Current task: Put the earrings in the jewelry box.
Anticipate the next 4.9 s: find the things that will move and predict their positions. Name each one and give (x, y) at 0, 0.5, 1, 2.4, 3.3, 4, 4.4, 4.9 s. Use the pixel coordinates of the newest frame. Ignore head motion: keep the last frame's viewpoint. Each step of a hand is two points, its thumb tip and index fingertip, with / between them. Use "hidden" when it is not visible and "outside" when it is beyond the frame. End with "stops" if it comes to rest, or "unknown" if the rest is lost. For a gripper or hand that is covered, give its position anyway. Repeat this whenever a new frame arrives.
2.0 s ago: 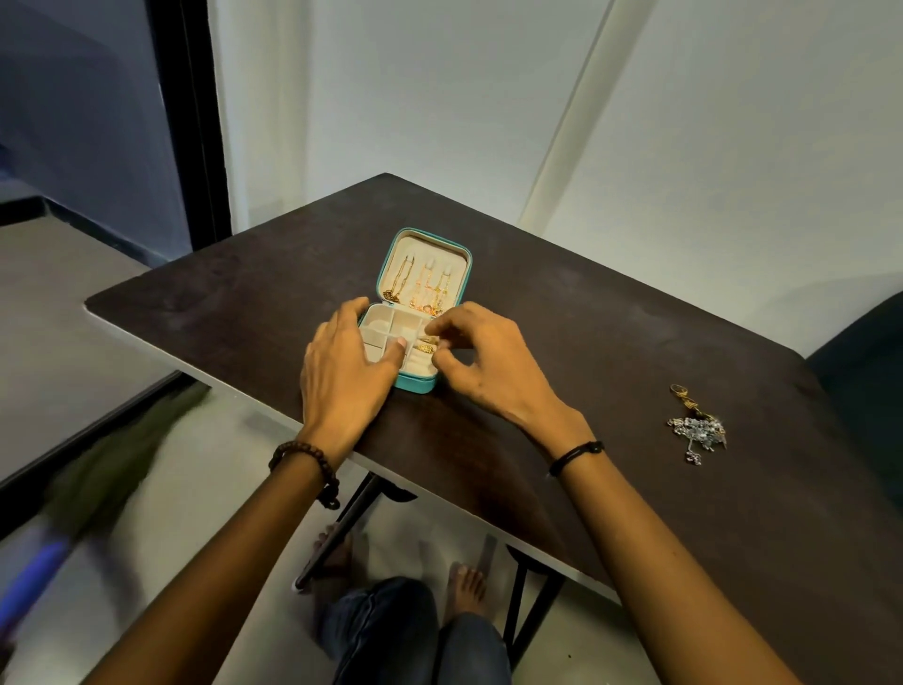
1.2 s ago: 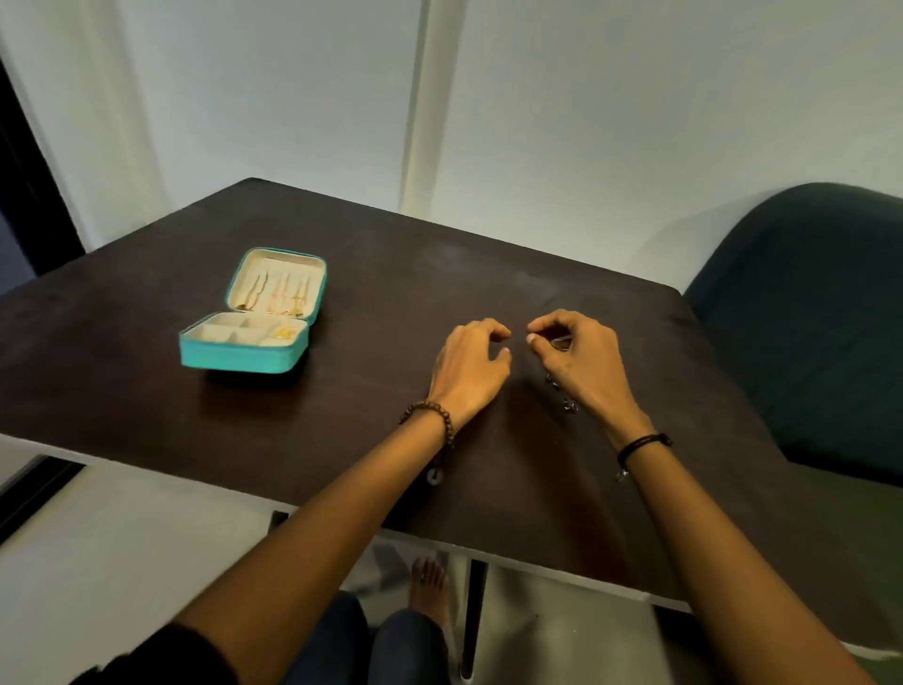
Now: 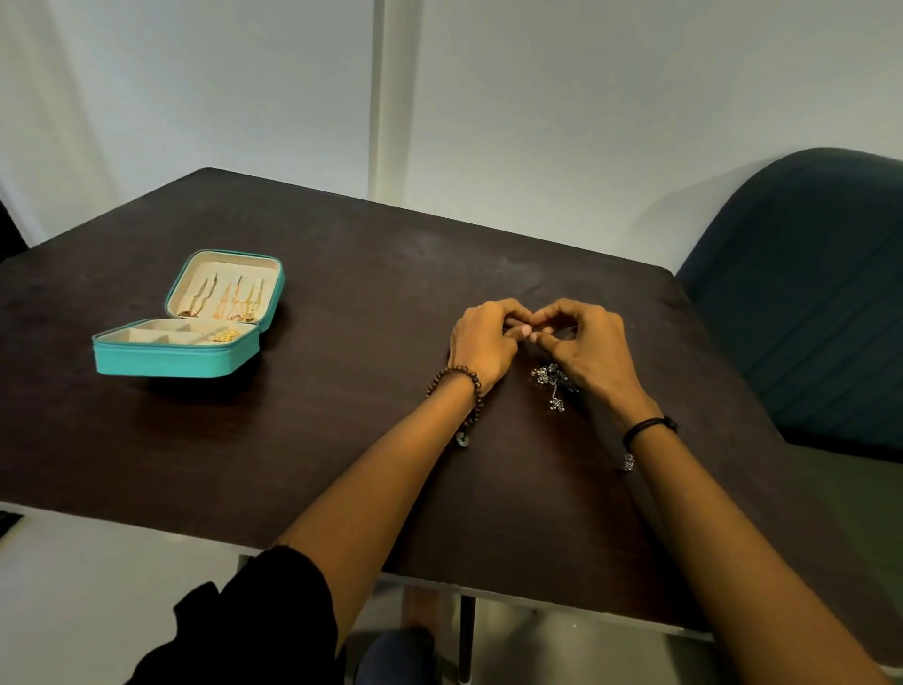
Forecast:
gold ring with broad face: (535, 329) (527, 316) (508, 330) (206, 327) (199, 366) (208, 376) (217, 372) (221, 348)
left hand: (528, 327)/(532, 320) (519, 319)/(519, 311) (501, 332)/(498, 319) (148, 322)/(115, 291) (157, 353)/(139, 308) stops
right hand: (530, 334)/(534, 324) (523, 337)/(534, 310) (513, 355)/(518, 319) (234, 329)/(231, 309) (220, 372)/(211, 352) (211, 378)/(196, 363) (216, 378)/(209, 361) (234, 371)/(222, 364)

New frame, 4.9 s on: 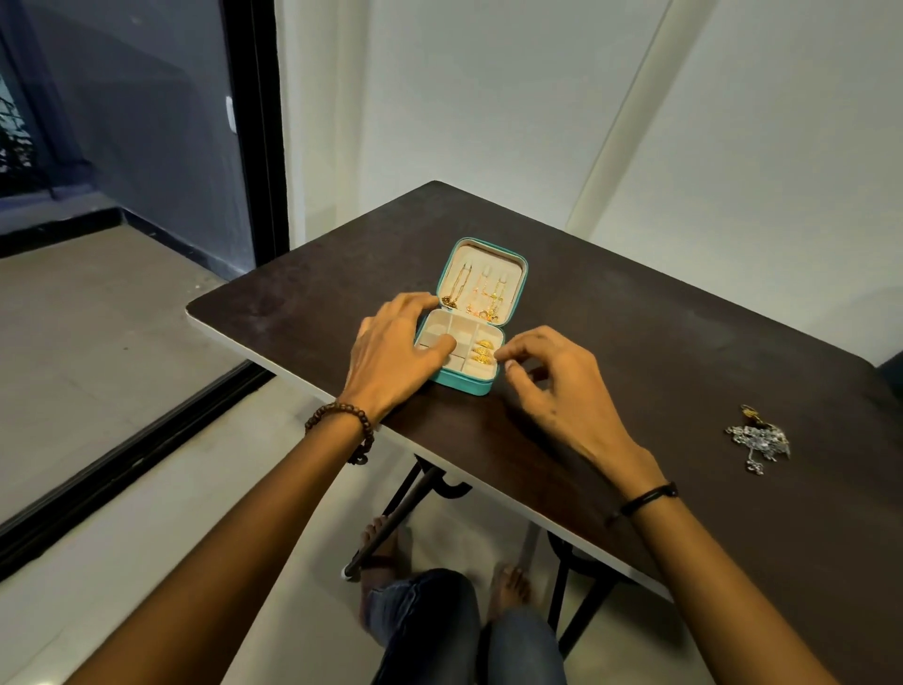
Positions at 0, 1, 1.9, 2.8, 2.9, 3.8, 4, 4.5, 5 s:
gold ring: (751, 414) (751, 414) (751, 419) (747, 397) (755, 395) (759, 388) (754, 385) (692, 359) (524, 316)
left hand: (450, 335)/(441, 297) (722, 414)/(725, 404) (751, 415)/(753, 408) (744, 384)/(750, 391) (744, 384)/(751, 388) (760, 393)/(754, 386) (757, 391)/(751, 382) (697, 358)/(694, 349) (457, 291)/(451, 267)
right hand: (508, 361)/(497, 353) (815, 438)/(801, 426) (778, 418)/(766, 407) (796, 400)/(788, 393) (777, 401)/(780, 391) (770, 397)/(773, 383) (763, 391)/(766, 382) (704, 365)/(708, 360) (533, 324)/(535, 317)

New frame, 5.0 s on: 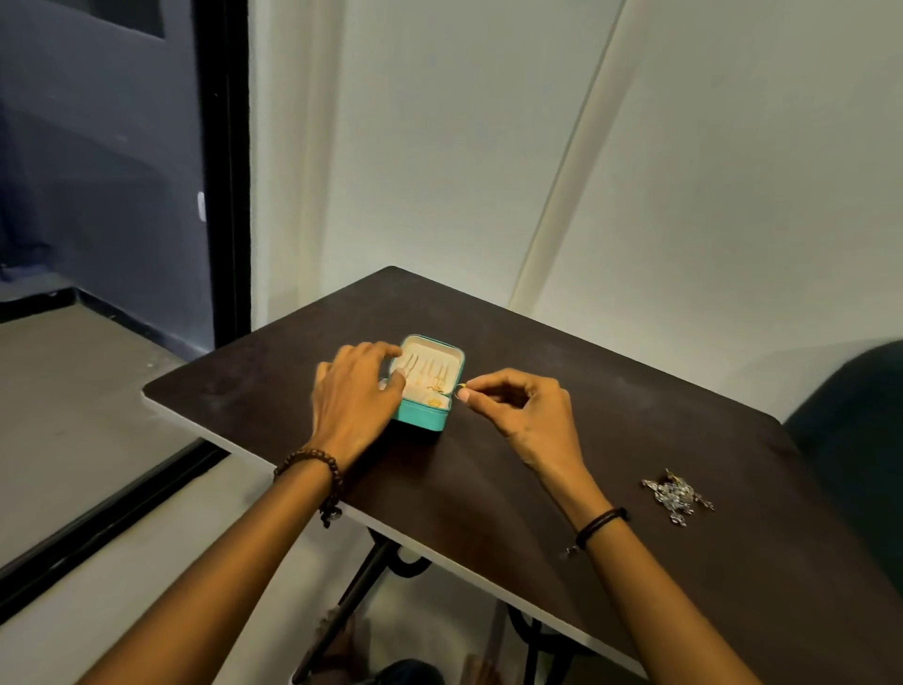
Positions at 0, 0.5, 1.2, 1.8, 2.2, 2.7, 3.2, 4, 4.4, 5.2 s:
gold ring: (460, 387) (428, 423) (426, 431) (428, 433) (428, 434) (424, 434) stops
gold and green bell earring: hidden hidden hidden hidden hidden hidden hidden (673, 476) (674, 470) (674, 433)
left hand: (401, 367)/(397, 345) (393, 409)/(377, 371) (394, 413)/(376, 375) (396, 410)/(375, 371) (394, 411)/(375, 373) (452, 417)/(460, 405) (621, 468)/(633, 467) (646, 445)/(654, 443) (648, 445)/(657, 444) (670, 434)/(670, 427)
right hand: (467, 393)/(469, 387) (440, 420)/(440, 412) (428, 438)/(423, 425) (451, 427)/(431, 419) (441, 451)/(425, 434) (518, 451)/(505, 442) (682, 466)/(672, 456) (689, 443)/(682, 459) (670, 457)/(670, 462) (704, 431)/(686, 427)

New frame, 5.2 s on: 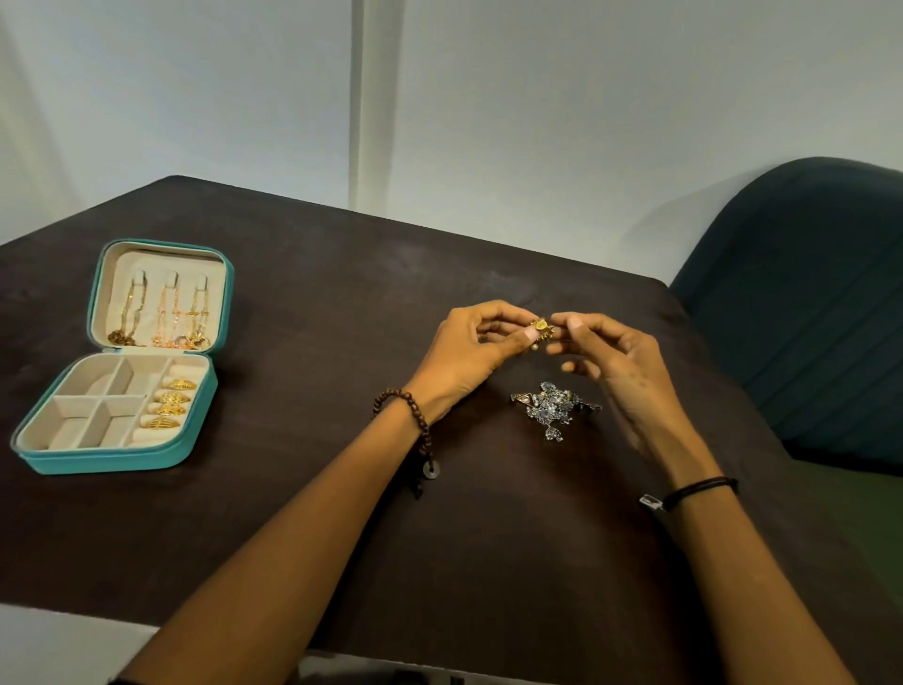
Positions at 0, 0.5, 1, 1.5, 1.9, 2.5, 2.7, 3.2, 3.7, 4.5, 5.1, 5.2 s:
gold and green bell earring: (540, 332) (537, 336) (542, 342) (535, 338) (545, 333) (538, 351) (533, 350) (525, 353) stops
silver dangling earring: (552, 404) (552, 404) (552, 404) (552, 404) (552, 404) (552, 404) (552, 404) (537, 403) (542, 387) (522, 387) stops
left hand: (534, 334)/(535, 325) (534, 337)/(539, 326) (540, 335)/(540, 330) (541, 332)/(533, 335) (541, 326)/(548, 314) (543, 334)/(542, 330) (537, 333)/(537, 330) (531, 337)/(525, 335) (524, 333)/(523, 329) (519, 333)/(517, 332) (531, 334)/(534, 327) (533, 335)/(535, 331)
right hand: (573, 321)/(555, 320) (550, 341)/(546, 322) (555, 334)/(549, 327) (548, 334)/(547, 328) (558, 334)/(555, 321) (563, 372)/(563, 361) (546, 389)/(547, 381) (531, 369)/(535, 372) (547, 351)/(546, 343) (551, 378)/(548, 369) (545, 361)/(551, 345) (547, 353)/(557, 338)

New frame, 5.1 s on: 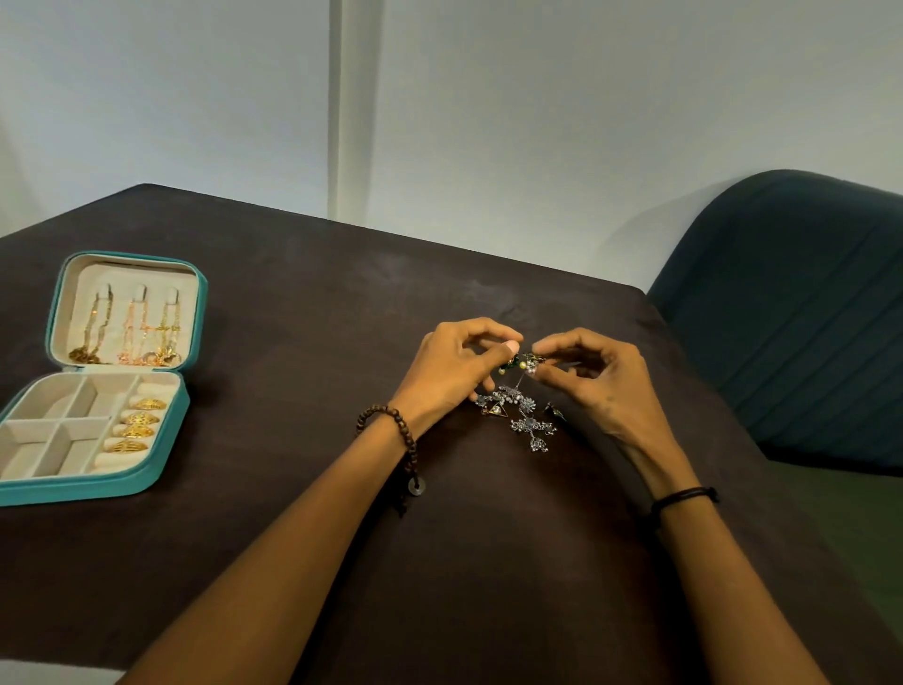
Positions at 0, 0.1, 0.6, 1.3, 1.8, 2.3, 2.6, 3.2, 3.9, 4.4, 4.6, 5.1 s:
gold and green bell earring: (506, 360) (507, 362) (505, 360) (505, 349) (514, 353) (504, 345) (458, 326) (382, 321) stops
gold and green bell earring: (528, 363) (533, 355) (526, 346) (527, 329) (534, 336) (532, 334) (476, 324) (395, 323) stops
small triangular earring: (555, 411) (555, 411) (555, 411) (555, 411) (555, 411) (555, 411) (555, 411) (555, 411) (555, 411) (555, 411) (555, 411) (552, 371)
left hand: (516, 343)/(519, 336) (518, 344)/(520, 340) (520, 344)/(515, 347) (517, 330)/(515, 330) (523, 335)/(520, 337) (509, 326)/(511, 322) (460, 308)/(461, 302) (380, 295)/(382, 298) (387, 285)/(391, 277) (505, 367)/(511, 361) (503, 365)/(506, 361) (511, 343)/(511, 341)
right hand: (530, 370)/(536, 354) (533, 362)/(542, 346) (535, 365)/(535, 339) (547, 329)/(536, 348) (545, 339)/(537, 321) (544, 337)/(546, 319) (482, 324)/(483, 307) (400, 318)/(398, 310) (429, 311)/(430, 311) (549, 371)/(548, 375) (555, 391)/(558, 398) (534, 375)/(544, 377)

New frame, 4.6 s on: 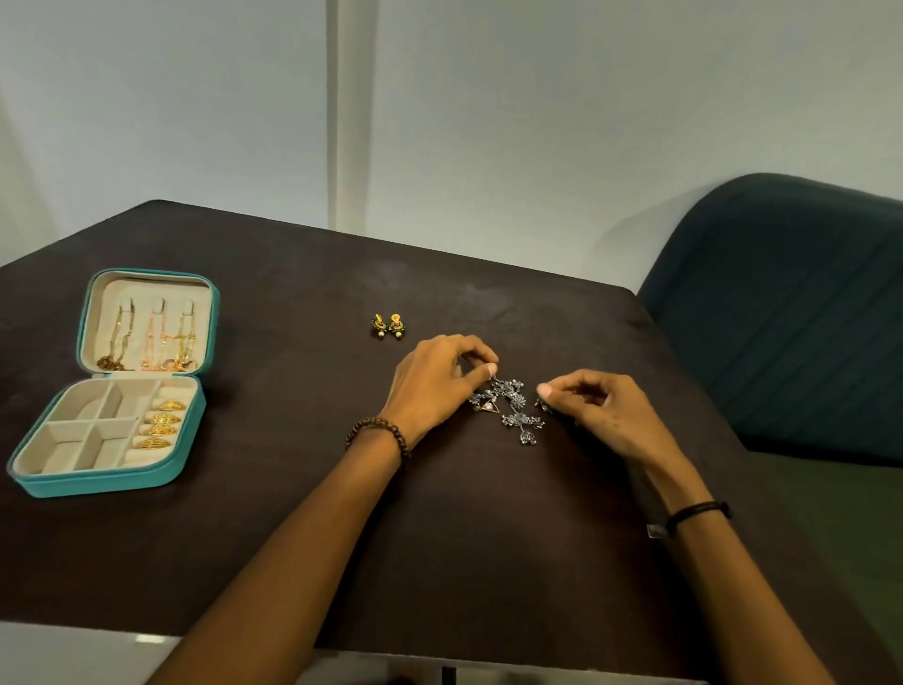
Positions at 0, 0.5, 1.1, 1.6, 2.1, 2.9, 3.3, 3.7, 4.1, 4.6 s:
small triangular earring: (542, 404) (526, 368) (499, 343) (479, 320) (482, 328) (498, 338) (506, 344) (504, 354) (441, 368) (380, 366)
small triangular earring: (485, 405) (485, 405) (485, 405) (483, 407) (481, 409) (513, 359) (515, 352) (512, 366) (453, 375) (396, 366)
left hand: (493, 365)/(496, 361) (498, 344)/(499, 343) (497, 341)/(497, 332) (479, 326)/(474, 317) (481, 336)/(478, 322) (493, 337)/(495, 327) (503, 345)/(504, 333) (502, 355)/(502, 339) (444, 353)/(441, 343) (381, 340)/(380, 337)
right hand: (540, 388)/(545, 394) (521, 374)/(530, 376) (503, 349)/(501, 341) (481, 395)/(488, 396) (477, 420)/(479, 416) (510, 358)/(520, 358) (519, 348)/(526, 342) (509, 352)/(521, 346) (448, 363)/(454, 353) (396, 353)/(397, 347)

